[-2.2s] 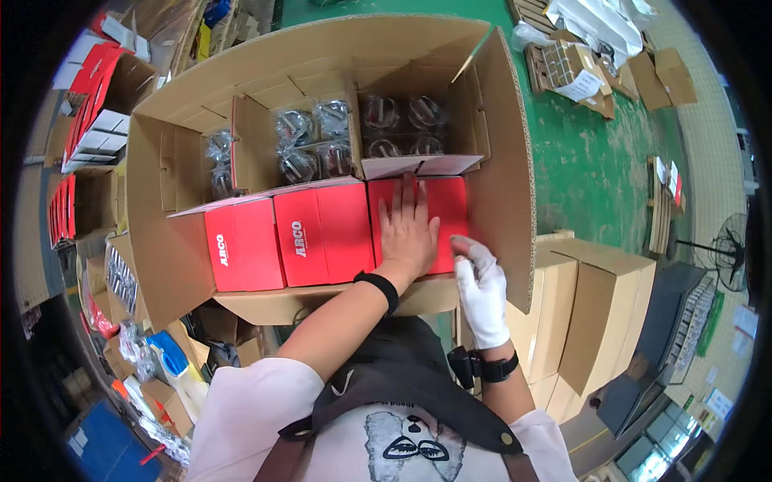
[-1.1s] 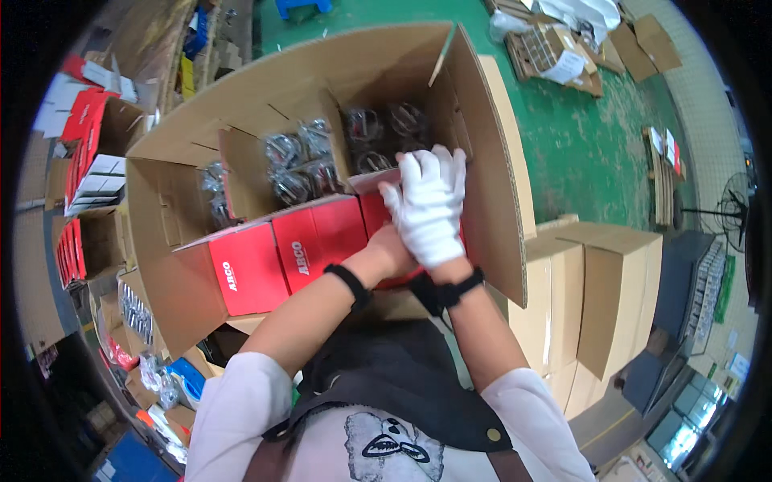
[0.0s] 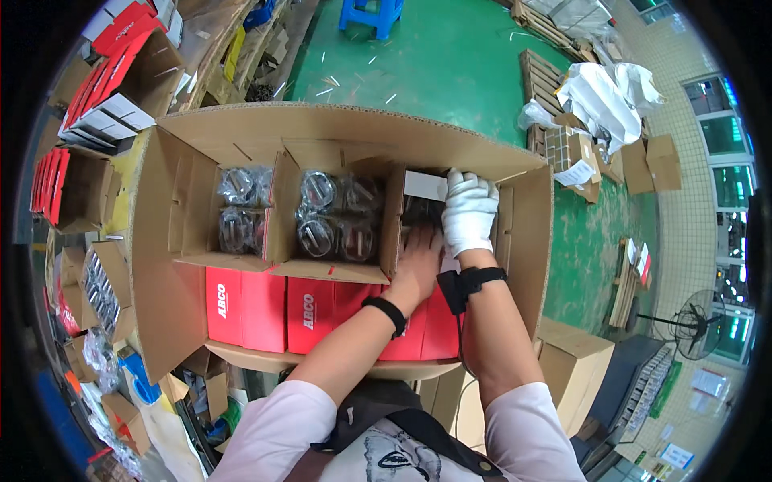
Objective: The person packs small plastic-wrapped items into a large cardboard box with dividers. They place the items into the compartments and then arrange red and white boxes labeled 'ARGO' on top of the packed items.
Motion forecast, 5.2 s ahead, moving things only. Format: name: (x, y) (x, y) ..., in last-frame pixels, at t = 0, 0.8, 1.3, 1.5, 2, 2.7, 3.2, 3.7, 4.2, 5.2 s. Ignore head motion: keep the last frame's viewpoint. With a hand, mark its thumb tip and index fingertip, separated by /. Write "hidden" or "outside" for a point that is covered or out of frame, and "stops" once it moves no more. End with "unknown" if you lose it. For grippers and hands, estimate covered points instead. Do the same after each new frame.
left hand: (440, 256)/(437, 227) (440, 250)/(433, 226) (429, 254)/(421, 219) (437, 241)/(426, 217) (437, 292)/(438, 274) (441, 233)/(418, 198) (428, 228)/(421, 193) (325, 284)/(321, 255) (358, 229)/(346, 220) (346, 242)/(341, 211)
right hand: (459, 190)/(457, 175) (438, 220)/(436, 187) (470, 226)/(481, 204) (470, 213)/(473, 209) (420, 221)/(446, 199) (436, 216)/(428, 211) (461, 288)/(459, 273) (330, 243)/(341, 243) (370, 166)/(370, 153) (385, 209)/(392, 189)

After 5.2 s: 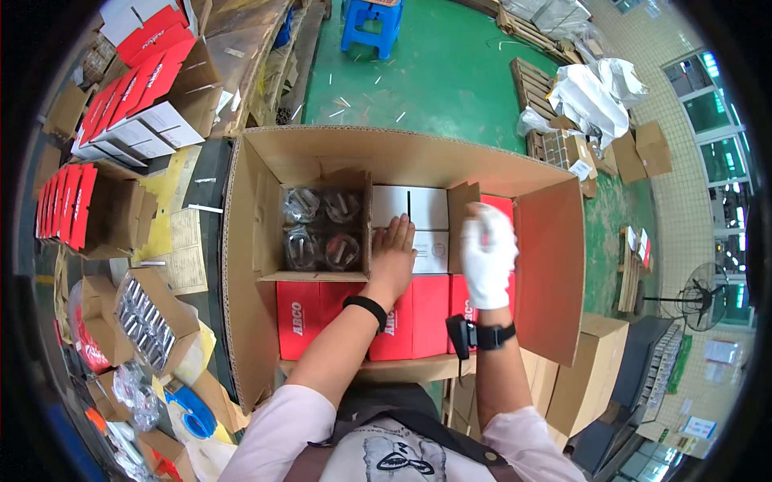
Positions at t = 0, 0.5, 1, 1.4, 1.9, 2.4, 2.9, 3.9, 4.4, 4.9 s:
red ARCO box: (410, 230) (414, 230) (414, 228) (413, 229) (418, 231) (428, 231) (412, 230) (413, 227) (417, 230) (421, 230)
left hand: (414, 253)/(409, 225) (443, 242)/(436, 210) (406, 221)/(420, 230) (413, 300)/(417, 292) (404, 296)/(412, 288) (406, 249)/(398, 228) (413, 217)/(390, 191) (427, 278)/(414, 245) (428, 289)/(420, 248) (364, 306)/(360, 297)
right hand: (473, 220)/(477, 204) (475, 218)/(473, 206) (417, 220)/(448, 193) (402, 217)/(433, 191) (361, 214)/(373, 197) (386, 209)/(380, 209) (461, 245)/(453, 235) (411, 221)/(416, 205) (415, 230)/(421, 215) (421, 234)/(431, 232)

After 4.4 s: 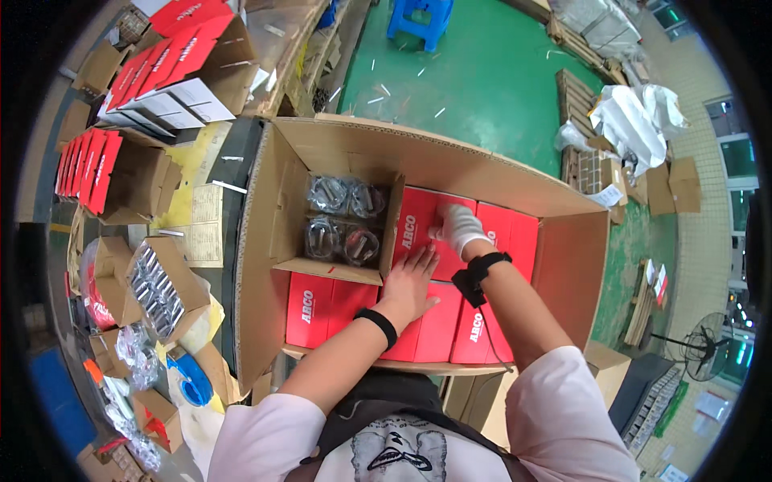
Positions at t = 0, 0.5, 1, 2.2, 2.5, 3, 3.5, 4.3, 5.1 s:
red ARCO box: (344, 223) (341, 226) (351, 214) (362, 215) (349, 221) stops
left hand: (437, 294)/(435, 252) (370, 306)/(367, 297) (344, 234)/(338, 224) (353, 238)/(347, 213) (347, 222)/(347, 196) (335, 211)/(343, 192) (317, 205)/(338, 210) (301, 226)/(293, 207) (364, 216)/(355, 181)
right hand: (432, 234)/(440, 219) (437, 239)/(447, 238) (349, 218)/(351, 215) (359, 213)/(362, 207) (386, 234)/(422, 211) (391, 238)/(407, 216) (330, 211)/(381, 186) (332, 196)/(365, 178) (453, 312)/(449, 301)

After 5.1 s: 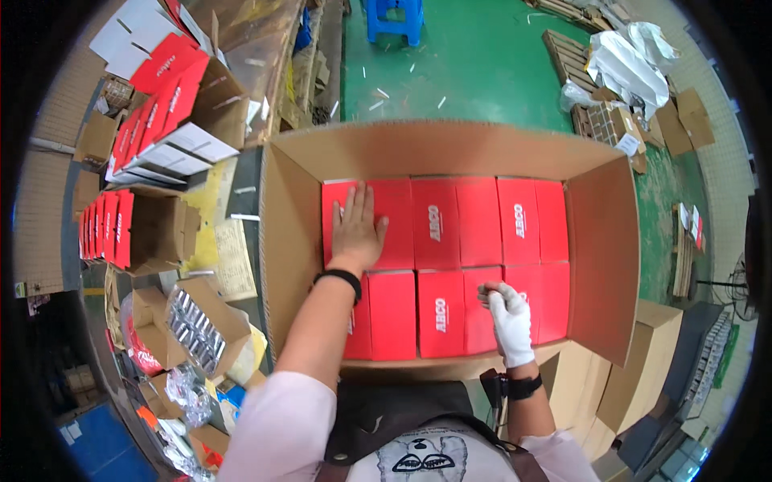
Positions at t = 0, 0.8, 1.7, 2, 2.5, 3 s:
large cardboard box: (448, 263) (492, 324) (469, 264) (476, 262) (463, 259) (456, 237)
red ARCO box: (368, 225) (399, 274) hidden hidden hidden hidden
left hand: (383, 219)/(366, 187) (285, 427)/(300, 411) (404, 338)/(397, 288) (399, 350)/(398, 296) (399, 453)/(401, 396) (425, 313)/(429, 283)
right hand: (492, 295)/(486, 285) (566, 400)/(561, 391) (605, 323)/(596, 297) (602, 282)/(601, 253) (547, 289)/(525, 258) (626, 132)/(616, 90)

